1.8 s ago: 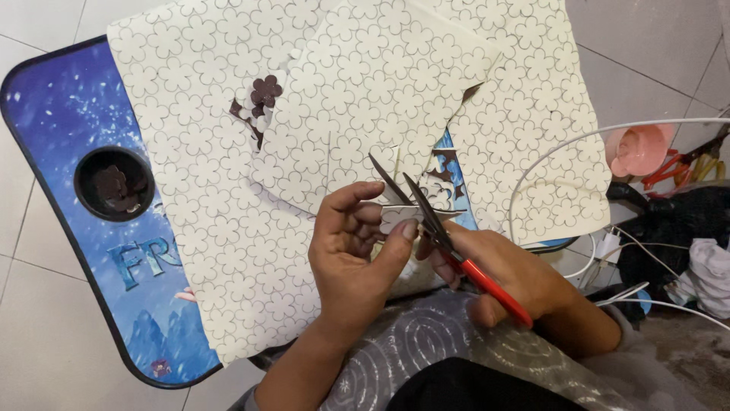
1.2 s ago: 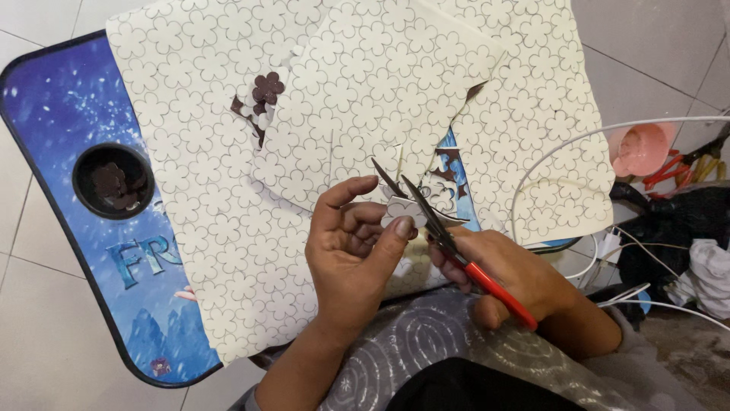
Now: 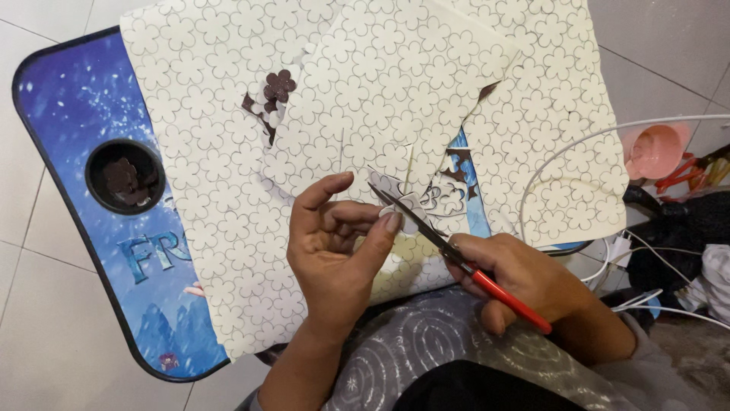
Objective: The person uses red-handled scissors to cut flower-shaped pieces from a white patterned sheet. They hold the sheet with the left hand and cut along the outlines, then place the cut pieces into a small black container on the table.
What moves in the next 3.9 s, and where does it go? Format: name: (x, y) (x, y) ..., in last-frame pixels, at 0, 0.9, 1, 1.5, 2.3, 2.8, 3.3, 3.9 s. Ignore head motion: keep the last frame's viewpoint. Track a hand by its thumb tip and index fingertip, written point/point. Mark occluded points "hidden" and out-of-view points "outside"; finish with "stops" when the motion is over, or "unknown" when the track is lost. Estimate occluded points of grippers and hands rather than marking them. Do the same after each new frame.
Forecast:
red-handled scissors: (454, 253) (452, 254) (451, 254) (453, 246) (450, 242) (460, 237) (467, 216) (450, 192)
small white flower cutout: (399, 217) (406, 221) (409, 223) (415, 222) (421, 226) (429, 222) (433, 200) (417, 177)
small piece of flower-patterned sheet: (423, 196) (421, 197) (422, 200) (437, 201) (452, 190) (460, 192) (467, 168) (449, 147)
left hand: (389, 219)/(348, 176) (398, 227)/(356, 189) (401, 231)/(361, 194) (414, 236)/(381, 198) (430, 236)/(416, 234) (430, 228)/(418, 205) (436, 210)/(420, 181) (417, 183)/(409, 159)
right hand: (499, 324)/(467, 281) (512, 321)/(439, 274) (508, 324)/(436, 271) (507, 312)/(436, 266) (456, 303)/(429, 265) (508, 307)/(423, 228) (503, 273)/(435, 218) (494, 252)/(418, 190)

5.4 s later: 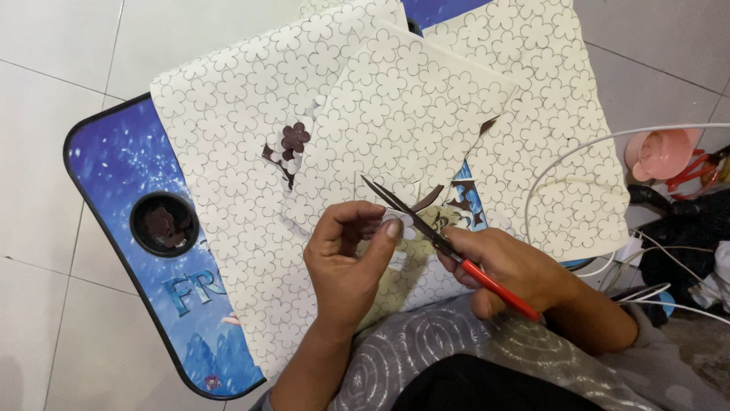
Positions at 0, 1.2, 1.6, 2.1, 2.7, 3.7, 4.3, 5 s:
red-handled scissors: (446, 247) (473, 243) (478, 244) (475, 250) (467, 251) (467, 247) (467, 240) (469, 239)
small white flower cutout: (397, 223) (426, 216) (433, 216) (426, 218) (414, 219) (430, 217) (441, 219) (440, 215)
small piece of flower-patterned sheet: (420, 202) (393, 164) stops
left hand: (394, 227)/(379, 211) (433, 227)/(402, 181) (439, 230)/(413, 188) (429, 230)/(397, 189) (412, 223)/(377, 184) (430, 233)/(402, 201) (454, 239)/(419, 218) (438, 229)/(425, 202)
right hand: (486, 306)/(459, 275) (509, 317)/(443, 238) (513, 319)/(460, 249) (510, 321)/(470, 265) (504, 320)/(477, 274) (518, 307)/(446, 259) (507, 309)/(441, 258) (511, 302)/(446, 255)

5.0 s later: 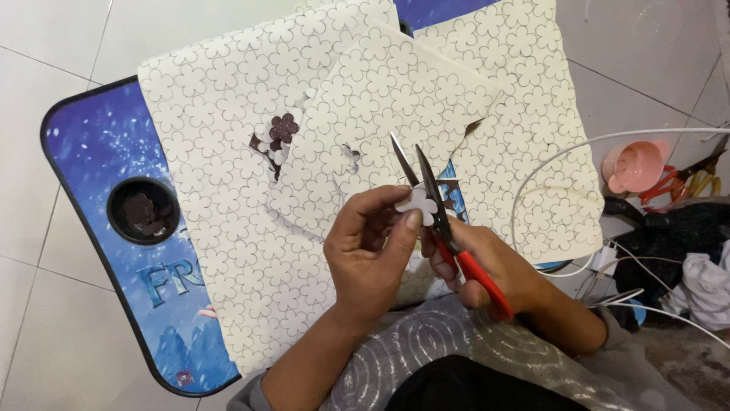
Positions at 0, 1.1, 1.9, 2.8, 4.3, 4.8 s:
small white flower cutout: (417, 205) (425, 219) (397, 217) (405, 219) (404, 213) (404, 212)
left hand: (414, 219)/(403, 193) (418, 230)/(408, 205) (381, 223)/(368, 192) (413, 227)/(383, 185) (410, 225)/(377, 181) (406, 225)/(372, 179)
right hand: (481, 289)/(424, 250) (500, 293)/(430, 258) (489, 298)/(450, 272) (481, 301)/(417, 229) (473, 304)/(420, 237) (478, 306)/(443, 261)

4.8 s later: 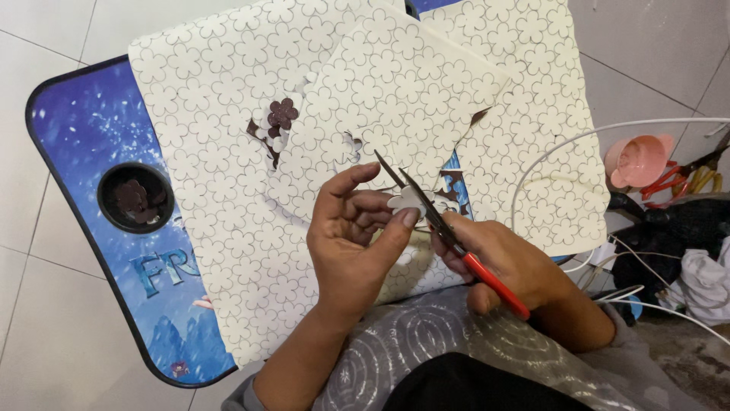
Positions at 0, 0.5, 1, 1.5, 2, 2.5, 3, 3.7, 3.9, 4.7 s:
red-handled scissors: (447, 235) (444, 237) (442, 232) (441, 234) (446, 230) (441, 226) (449, 227) (445, 228) (442, 228) (460, 172)
small white flower cutout: (406, 203) (398, 202) (401, 199) (407, 207) (424, 207) (418, 201) (430, 209) (417, 211) (414, 212) (354, 197)
left hand: (409, 216)/(374, 168) (395, 211)/(358, 164) (395, 211)/(360, 170) (400, 211)/(381, 188) (430, 224)/(410, 203) (417, 213)/(401, 192) (428, 221)/(418, 200) (411, 217)/(404, 196) (406, 216)/(402, 196) (357, 210)/(328, 178)
right hand: (482, 300)/(444, 254) (473, 301)/(454, 261) (468, 294)/(438, 253) (481, 295)/(429, 252) (489, 290)/(419, 247) (460, 286)/(419, 236) (489, 293)/(421, 222) (477, 288)/(432, 247) (471, 291)/(439, 250) (521, 197)/(441, 214)

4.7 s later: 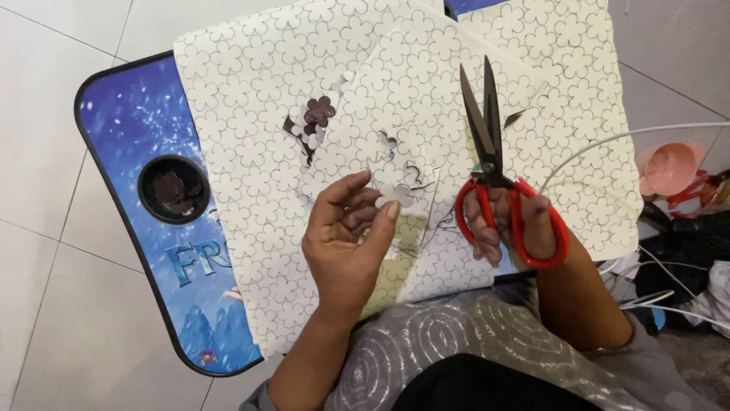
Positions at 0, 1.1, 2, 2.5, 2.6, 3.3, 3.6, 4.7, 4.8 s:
red-handled scissors: (494, 175) (524, 193) (526, 200) (482, 225) (479, 225) (469, 217) (468, 216) (476, 232) (476, 231)
small white flower cutout: (395, 196) hidden hidden hidden hidden (322, 190) stops
small piece of flower-patterned sheet: (408, 146) (404, 154) (402, 154) (372, 140) (369, 148) (408, 161) (409, 160) (416, 156) (421, 156)
left hand: (392, 210)/(364, 177) (399, 182)/(386, 153) (400, 183)/(388, 166) (398, 179)/(376, 147) (395, 185)/(377, 153) (425, 203)/(402, 183) stops
right hand: (560, 202)/(471, 217) (539, 237)/(472, 203) (550, 252)/(474, 202) (517, 295)/(449, 234) (514, 297)/(443, 232) (510, 283)/(437, 225) (505, 290)/(436, 216) (502, 295)/(463, 249) (508, 297)/(457, 244)

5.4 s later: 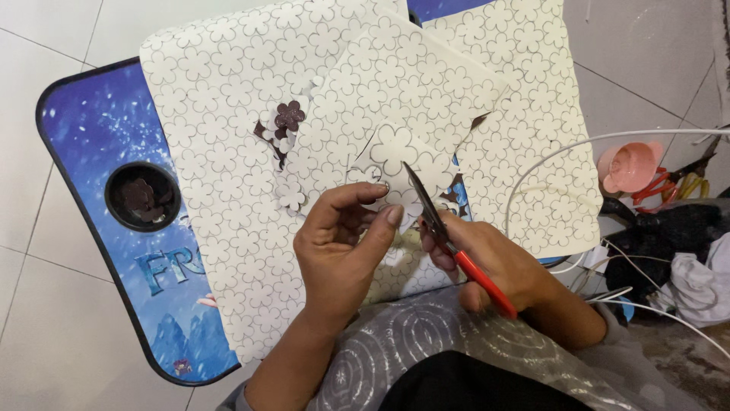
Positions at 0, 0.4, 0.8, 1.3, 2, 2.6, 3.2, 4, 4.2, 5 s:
red-handled scissors: (443, 236) (436, 239) (433, 239) (431, 241) (434, 234) (432, 238) (432, 225) (425, 224) (431, 226) (437, 241)
small piece of flower-patterned sheet: (397, 166) (407, 169) (410, 174) (411, 185) (418, 175) (422, 182) (380, 182) (382, 179) (382, 183) (391, 191)
left hand: (393, 216)/(379, 191) (383, 213)/(361, 183) (374, 211)/(349, 180) (367, 205)/(342, 178) (391, 216)/(362, 188) (386, 213)/(356, 188) (410, 219)/(395, 196) (405, 208)/(390, 193) (402, 210)/(391, 192) (399, 223)/(382, 195)
right hand: (472, 297)/(424, 245) (469, 301)/(444, 263) (467, 306)/(449, 263) (463, 307)/(445, 266) (483, 292)/(416, 246) (463, 296)/(430, 261) (476, 288)/(399, 233) (458, 289)/(400, 225) (468, 291)/(401, 214) (478, 298)/(406, 231)

